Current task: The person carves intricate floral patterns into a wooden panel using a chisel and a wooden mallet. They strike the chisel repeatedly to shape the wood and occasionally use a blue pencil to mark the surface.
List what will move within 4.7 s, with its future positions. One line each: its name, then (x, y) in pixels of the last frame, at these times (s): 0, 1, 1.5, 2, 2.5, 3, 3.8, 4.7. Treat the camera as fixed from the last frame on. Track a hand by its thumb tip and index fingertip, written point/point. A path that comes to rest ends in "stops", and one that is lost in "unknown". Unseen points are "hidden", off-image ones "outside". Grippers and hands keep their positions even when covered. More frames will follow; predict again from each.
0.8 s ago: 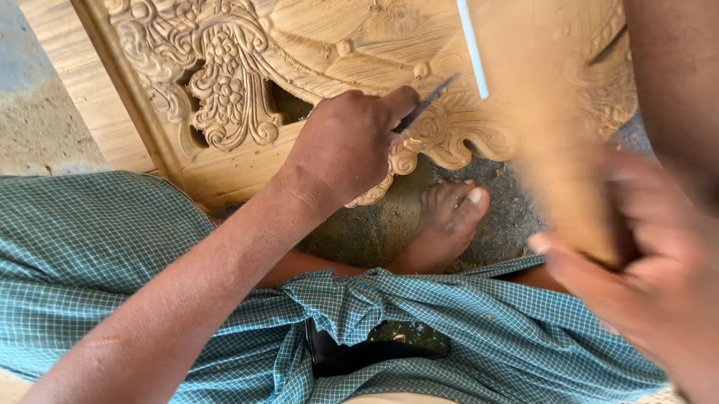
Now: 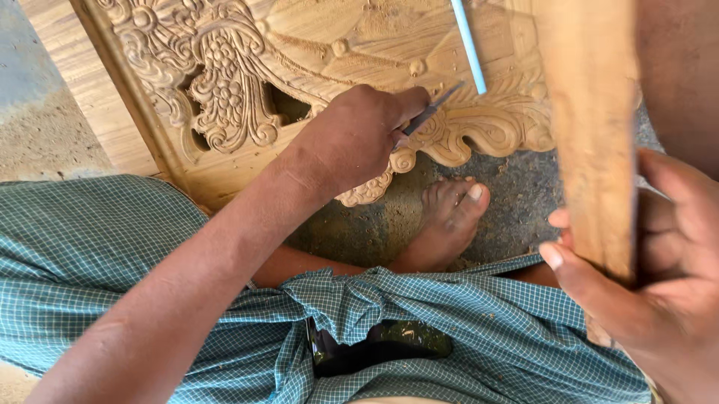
thin metal chisel: (421, 118) (450, 135) (460, 160) (469, 184) (469, 190) (367, 97) (510, 153) (386, 137)
flat wooden mallet: (591, 140) (549, 189) (560, 210) (539, 228) (538, 233) (598, 219) (573, 223) (591, 206)
left hand: (401, 133)/(419, 105) (407, 140)/(453, 126) (430, 149)/(455, 147) (420, 137)/(439, 134) (403, 125)/(418, 119) (336, 95)/(348, 83) (498, 171)/(506, 127) (477, 109)/(467, 101)
right hand: (556, 252)/(629, 155) (523, 282)/(575, 238) (525, 280)/(565, 246) (536, 300)/(541, 271) (524, 297)/(526, 273) (572, 307)/(578, 271) (527, 283)/(550, 247) (541, 285)/(567, 245)

